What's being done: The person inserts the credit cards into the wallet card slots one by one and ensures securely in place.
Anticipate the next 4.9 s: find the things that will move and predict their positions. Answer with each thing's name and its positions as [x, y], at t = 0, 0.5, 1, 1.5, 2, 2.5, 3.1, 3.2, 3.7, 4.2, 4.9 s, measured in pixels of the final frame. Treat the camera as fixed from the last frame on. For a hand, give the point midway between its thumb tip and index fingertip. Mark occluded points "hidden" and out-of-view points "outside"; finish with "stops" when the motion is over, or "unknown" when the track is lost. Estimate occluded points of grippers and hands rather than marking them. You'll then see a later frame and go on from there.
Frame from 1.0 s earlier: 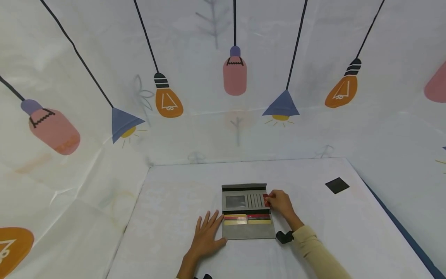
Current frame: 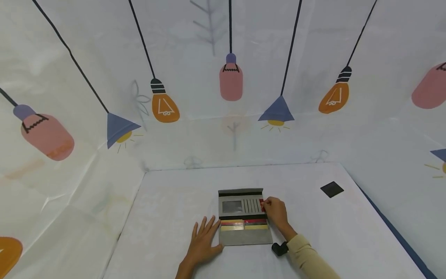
black credit card: [332, 189] [332, 189] [332, 189] [331, 189] [330, 188] [329, 188] [332, 180] [331, 182] [311, 186] [285, 195] [267, 201]
right hand: [265, 207] [270, 203] [317, 186] [338, 189] [335, 193] [336, 191] [339, 182] [342, 181] [326, 186] [296, 196] [277, 201]

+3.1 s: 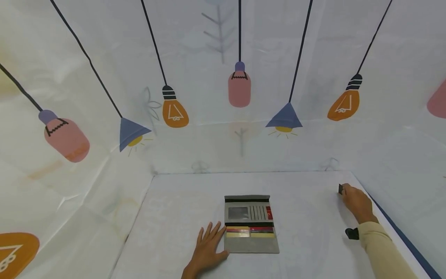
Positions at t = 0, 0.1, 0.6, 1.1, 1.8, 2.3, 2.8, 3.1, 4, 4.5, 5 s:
black credit card: [341, 189] [341, 191] [320, 194] [291, 203] [273, 208] [271, 207] [273, 210] [271, 211] [268, 212] [267, 211] hidden
right hand: [350, 192] [353, 190] [335, 195] [304, 204] [284, 208] [281, 206] [283, 212] [280, 212] [273, 214] [273, 217] unknown

